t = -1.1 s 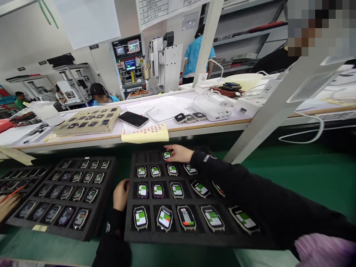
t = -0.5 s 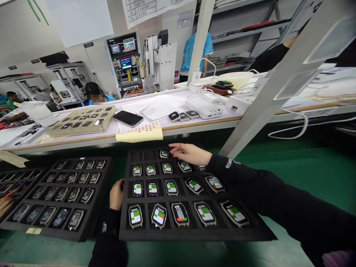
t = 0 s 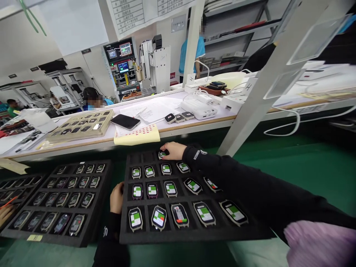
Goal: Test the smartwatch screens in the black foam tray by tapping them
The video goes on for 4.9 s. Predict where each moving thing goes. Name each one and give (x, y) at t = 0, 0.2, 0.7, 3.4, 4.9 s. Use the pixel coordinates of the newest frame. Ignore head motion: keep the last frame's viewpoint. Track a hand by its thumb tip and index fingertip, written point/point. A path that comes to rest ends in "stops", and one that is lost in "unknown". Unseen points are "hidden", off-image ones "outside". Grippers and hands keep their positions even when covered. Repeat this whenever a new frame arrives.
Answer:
black foam tray of lit smartwatches: (182, 194) (183, 194) (182, 194) (178, 193) (164, 191)
thin white pen: hidden hidden hidden (141, 111) (158, 101)
right hand: (160, 155)/(160, 152) (159, 156)/(158, 152) (159, 157)/(158, 153) (188, 135)/(179, 133) (147, 107)/(150, 109)

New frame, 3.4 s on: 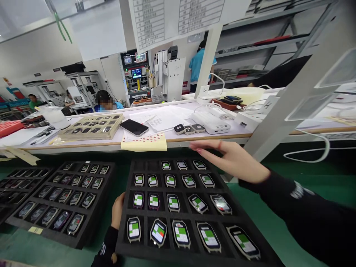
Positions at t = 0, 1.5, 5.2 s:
black foam tray of lit smartwatches: (181, 208) (168, 203) (185, 198)
thin white pen: (151, 119) (170, 109) (167, 126)
left hand: (128, 198)/(130, 194) (128, 195)/(132, 190) (110, 244)/(117, 236)
right hand: (198, 149)/(189, 146) (157, 114)/(160, 116) unknown

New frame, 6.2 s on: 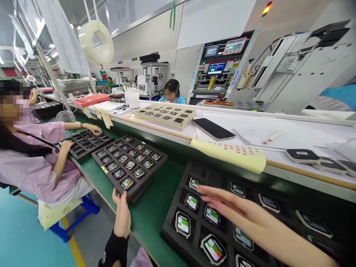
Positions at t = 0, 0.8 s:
left hand: (122, 190)/(115, 187) (115, 185)/(116, 183)

